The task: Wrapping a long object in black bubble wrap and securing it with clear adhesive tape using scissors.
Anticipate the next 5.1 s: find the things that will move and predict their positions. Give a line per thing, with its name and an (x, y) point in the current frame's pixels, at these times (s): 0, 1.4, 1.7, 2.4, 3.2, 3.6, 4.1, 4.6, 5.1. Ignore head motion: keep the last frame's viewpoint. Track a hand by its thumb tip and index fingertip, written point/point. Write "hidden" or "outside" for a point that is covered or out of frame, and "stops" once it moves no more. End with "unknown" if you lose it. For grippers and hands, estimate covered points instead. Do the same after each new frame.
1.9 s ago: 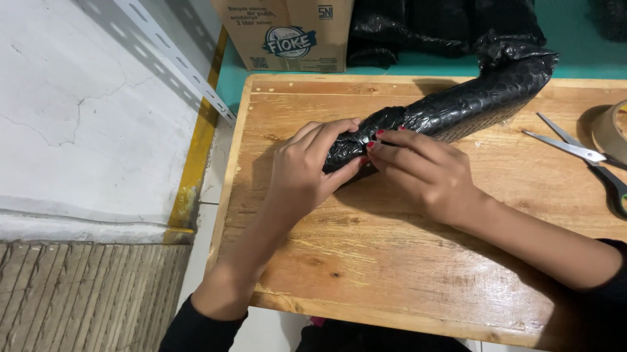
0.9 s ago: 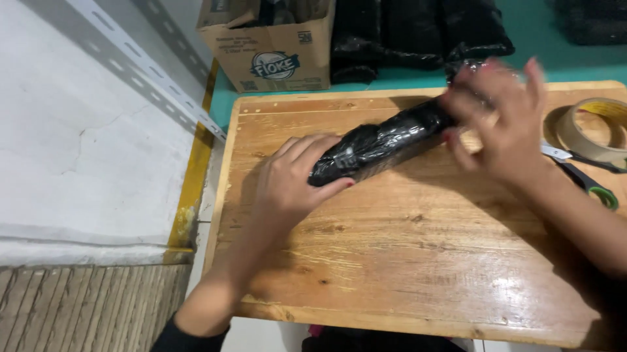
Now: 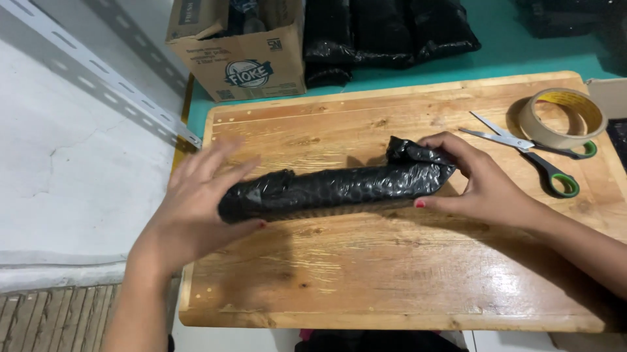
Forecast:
long black bubble-wrapped package: (335, 191) (324, 191) (321, 188) (324, 183) (320, 195) (327, 190) (326, 194) (334, 201) (334, 201)
left hand: (270, 222)/(268, 161) (415, 186)/(409, 161) (412, 178)/(416, 165) (410, 174)/(414, 175) (404, 218)/(408, 188) (390, 198)/(411, 184) (398, 190)/(419, 181) (372, 11)/outside outside
right hand: (418, 200)/(414, 147) (432, 183)/(423, 155) (434, 179)/(420, 163) (420, 211)/(426, 170) (423, 211)/(420, 191) (416, 22)/(403, 1) outside outside outside

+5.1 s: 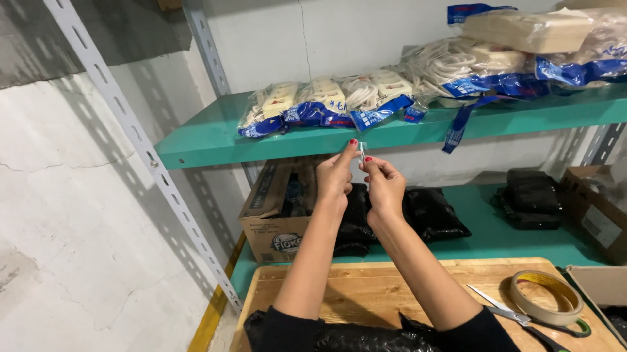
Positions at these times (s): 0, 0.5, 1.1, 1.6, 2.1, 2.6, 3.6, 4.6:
long black bubble-wrapped package: (351, 338) (351, 338) (341, 331) (335, 346) outside stops
strip of clear adhesive tape: (362, 151) (377, 156) (402, 258) (437, 328) (441, 351) outside outside outside
left hand: (358, 141)/(360, 153) (384, 168)/(368, 155) outside/(406, 318) outside/(411, 347) outside outside outside outside/(423, 347)
right hand: (366, 161)/(362, 161) (393, 158)/(388, 162) (417, 256)/(421, 265) (451, 324)/(450, 332) outside outside outside outside

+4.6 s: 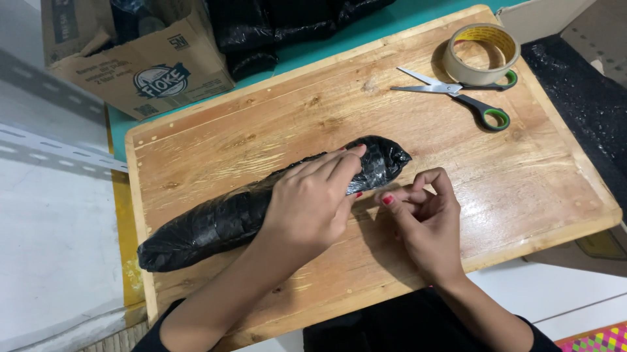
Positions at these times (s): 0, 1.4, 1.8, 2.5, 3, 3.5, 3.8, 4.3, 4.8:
long black bubble-wrapped package: (274, 207) (284, 221) (283, 245) (276, 250) (288, 245) (300, 234) (301, 228) (286, 198) (286, 198)
left hand: (344, 195)/(362, 161) (360, 223)/(377, 201) (328, 297)/(301, 263) (265, 209)/(276, 205) (289, 220)/(292, 189) (295, 189)/(296, 175) (291, 190)/(295, 183) outside outside
right hand: (388, 195)/(413, 195) (388, 222)/(422, 164) (438, 205)/(417, 152) (337, 242)/(294, 183) (368, 240)/(308, 171) (312, 182)/(309, 166) (315, 181)/(303, 175) outside outside

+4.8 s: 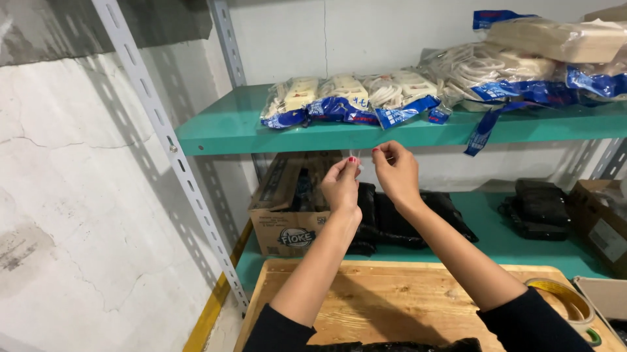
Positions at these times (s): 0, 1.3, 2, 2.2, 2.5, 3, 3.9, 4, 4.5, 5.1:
long black bubble-wrapped package: (377, 347) (377, 347) (377, 347) outside outside outside outside outside outside outside
strip of clear adhesive tape: (363, 157) (397, 331) (395, 330) (398, 334) (401, 339) (401, 343) outside stops
left hand: (357, 159)/(354, 159) (382, 328)/(391, 321) (379, 328)/(380, 331) (383, 331)/(385, 337) outside/(386, 343) (385, 347)/outside outside outside outside outside/(383, 338)
right hand: (379, 151)/(372, 158) (413, 321)/(407, 308) (410, 332)/(404, 306) (419, 336)/(412, 306) (418, 338)/(411, 306) (416, 340)/(413, 311) outside/(412, 336) outside/(414, 339) outside/(415, 345) outside/(412, 347)

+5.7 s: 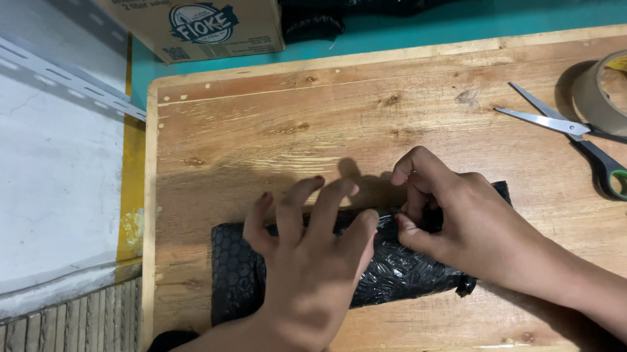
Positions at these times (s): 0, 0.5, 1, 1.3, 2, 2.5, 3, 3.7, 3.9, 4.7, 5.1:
long black bubble-wrapped package: (362, 260) (363, 260) (362, 260) (363, 259) (365, 260) (366, 264) (366, 267) (384, 196) (392, 201) (391, 218) (424, 224)
left hand: (363, 213)/(363, 225) (367, 219)/(352, 233) (365, 231)/(367, 219) (377, 231)/(369, 222) (377, 237)/(365, 224) (376, 243)/(367, 223) (312, 288)/(299, 229) (342, 259)/(331, 187) (384, 262)/(340, 167) (286, 213)/(272, 177) (327, 249)/(312, 183)
right hand: (399, 225)/(399, 188) (400, 226)/(398, 190) (400, 226)/(396, 186) (411, 218)/(401, 178) (416, 235)/(404, 220) (412, 236)/(407, 217) (442, 277)/(400, 201) (470, 231)/(460, 197) (469, 287)/(462, 199) (467, 255)/(447, 173) (508, 250)/(492, 173)

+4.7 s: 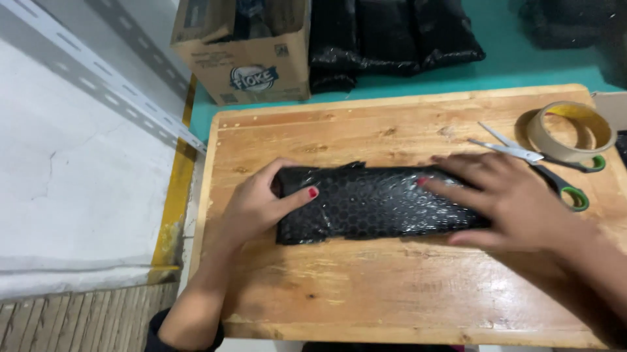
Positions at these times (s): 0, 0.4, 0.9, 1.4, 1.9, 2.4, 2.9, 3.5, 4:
long black bubble-wrapped package: (387, 203) (409, 206) (404, 207) (389, 181) (429, 124) (428, 90) outside outside (519, 16)
left hand: (315, 191)/(305, 175) (341, 221)/(334, 170) (366, 244)/(374, 191) (315, 171)/(296, 162) (472, 202)/(387, 129) (447, 97)/(382, 66) (474, 6)/outside (549, 10)/outside (532, 41)/(512, 29)
right hand: (446, 240)/(427, 175) (479, 238)/(461, 179) (477, 236)/(458, 177) (458, 191)/(450, 203) (489, 188)/(478, 184) (457, 101)/(453, 91) (482, 4)/outside (549, 13)/(561, 3) (532, 29)/(532, 26)

